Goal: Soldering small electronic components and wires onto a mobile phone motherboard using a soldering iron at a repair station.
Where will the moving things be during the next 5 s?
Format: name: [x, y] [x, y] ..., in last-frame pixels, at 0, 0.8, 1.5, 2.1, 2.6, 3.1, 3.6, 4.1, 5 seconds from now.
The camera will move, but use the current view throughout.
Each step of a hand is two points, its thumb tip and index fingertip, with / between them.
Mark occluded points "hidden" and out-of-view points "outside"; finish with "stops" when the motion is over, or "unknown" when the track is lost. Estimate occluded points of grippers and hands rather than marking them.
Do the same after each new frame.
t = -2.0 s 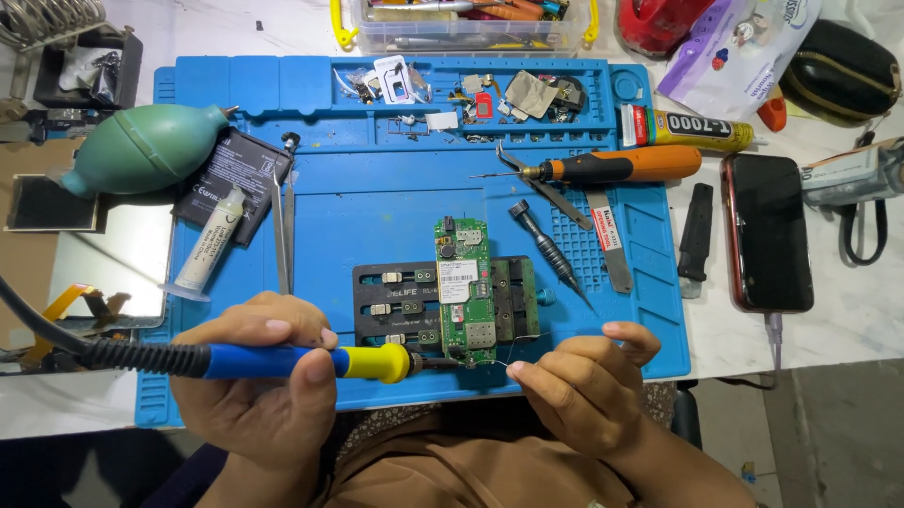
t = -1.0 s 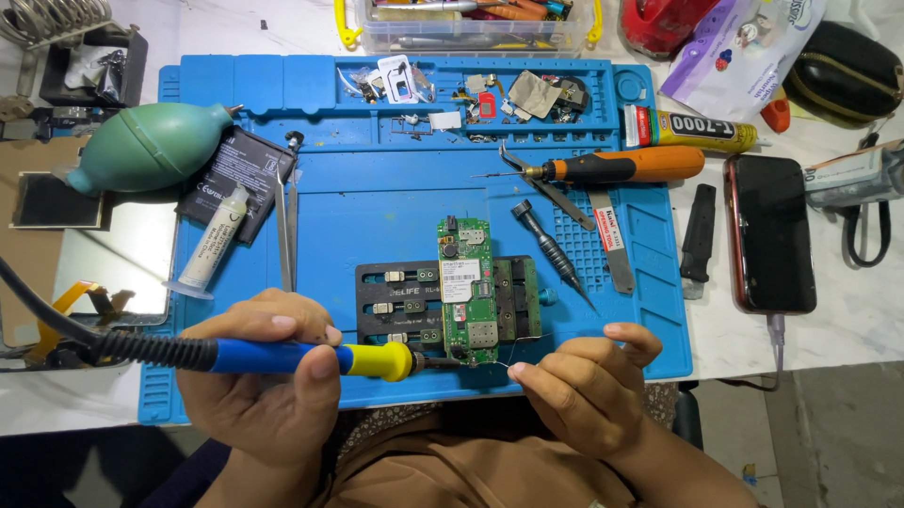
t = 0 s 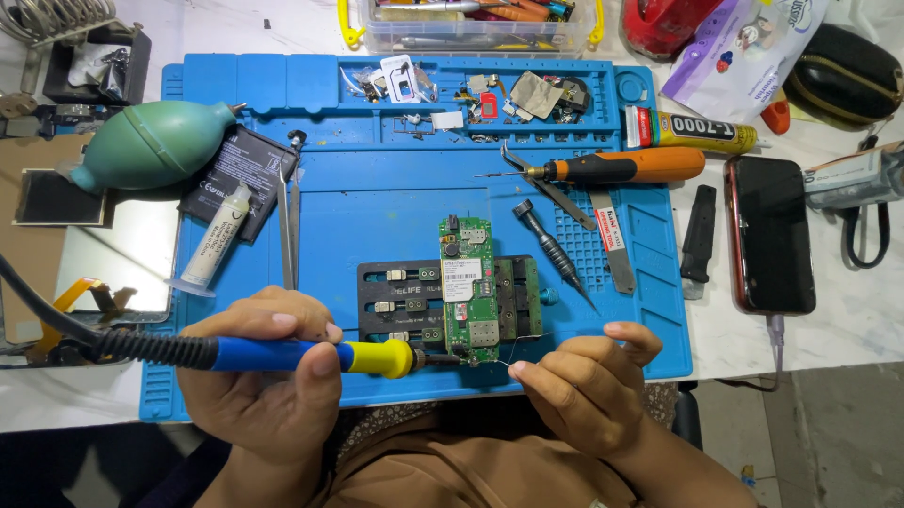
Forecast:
thin solder wire: [508, 367] [508, 366] [507, 376] [496, 380] [497, 380] [501, 378] [503, 387] [502, 363] [502, 368]
right hand: [526, 359]/[516, 368] [528, 359]/[516, 370] [516, 390]/[512, 387] [504, 389]/[505, 393] [506, 389]/[504, 391] [509, 379]/[509, 391] [517, 397]/[513, 398] [508, 367]/[511, 370] [511, 375]/[512, 379]

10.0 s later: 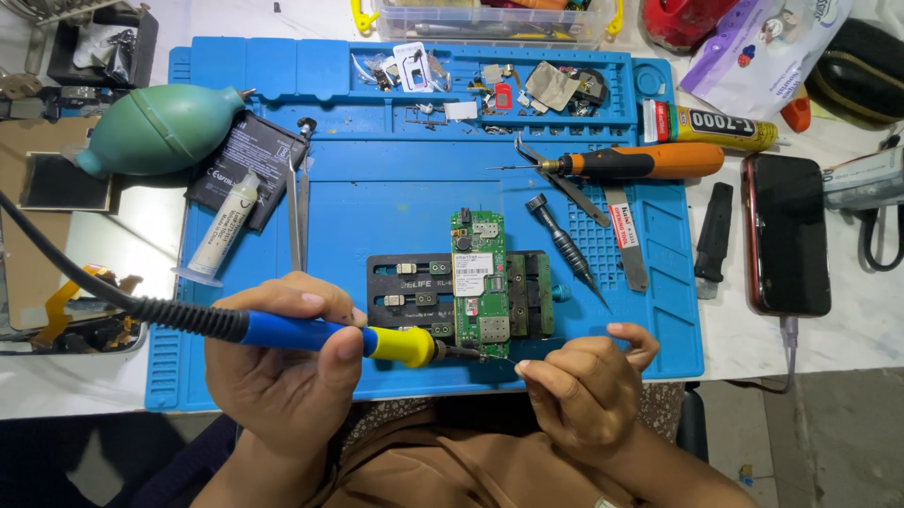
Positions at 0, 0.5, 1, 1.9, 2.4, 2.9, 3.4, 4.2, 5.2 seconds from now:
blue and yellow soldering iron: [329, 337] [329, 334] [331, 334] [320, 337] [318, 341] [315, 341] [315, 341] [307, 335] [317, 328]
left hand: [352, 335]/[309, 308] [353, 328]/[309, 308] [354, 324]/[311, 305] [342, 331]/[299, 310] [338, 331]/[296, 311] [335, 331]/[294, 311] [334, 332]/[292, 311] [307, 318]/[282, 294] [317, 347]/[303, 287]
right hand: [527, 365]/[525, 371] [527, 366]/[524, 373] [527, 366]/[525, 373] [530, 366]/[525, 371] [527, 367]/[526, 369] [527, 367]/[527, 371] [527, 367]/[528, 371] [539, 323]/[576, 284] [855, 110]/outside

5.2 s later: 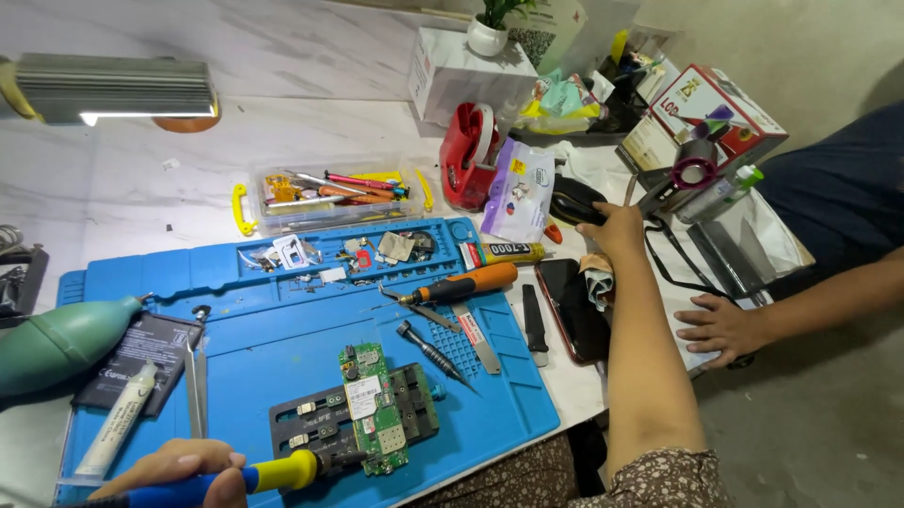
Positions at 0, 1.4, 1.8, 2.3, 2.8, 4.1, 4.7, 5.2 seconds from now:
blue and yellow soldering iron: [219, 485] [200, 481] [201, 481] [204, 476] [194, 487] outside [163, 501] [189, 500]
black zippered pouch: [579, 202] outside outside [541, 504] [548, 500] [547, 500] [547, 500] [536, 498]
folded banknotes: [596, 278] [596, 278] [596, 278] [596, 278] [596, 278] [580, 268] [568, 435] [546, 459]
left hand: outside/[202, 447] [214, 443]/[185, 447] [211, 445]/[194, 459] [217, 453]/[184, 447] [209, 446]/[197, 456] [172, 497]/outside [186, 465]/[181, 483] [183, 477]/[191, 486]
right hand: [578, 226]/[594, 205] [581, 479]/[562, 475] outside [573, 497]/[568, 462] outside/[568, 507] [597, 265]/[606, 288] [597, 469]/[580, 459] [565, 466]/[547, 461]

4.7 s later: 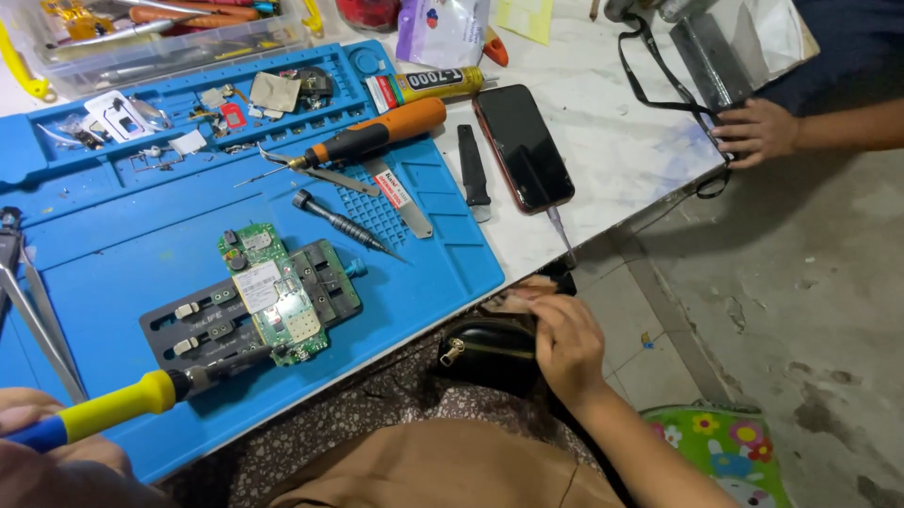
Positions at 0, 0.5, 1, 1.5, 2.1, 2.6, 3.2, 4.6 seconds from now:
blue and yellow soldering iron: [28, 442] [52, 439] [40, 442] [35, 440] [26, 445] outside outside outside
black zippered pouch: [487, 354] [481, 365] [462, 384] [476, 376] [459, 385] [513, 385] [519, 33] [460, 40]
folded banknotes: [523, 296] [499, 322] [490, 346] hidden hidden hidden hidden hidden
left hand: [47, 401]/[49, 419] [22, 422]/[58, 421] [8, 437]/[62, 414] [23, 421]/[35, 418] [23, 425]/outside outside outside outside
right hand: [549, 327]/[529, 321] [514, 329]/[496, 326] [483, 383]/[492, 378] [490, 377]/[492, 362] [453, 385]/[463, 351] [544, 382]/[547, 349] [520, 72]/[523, 70] [279, 305]/[278, 290]

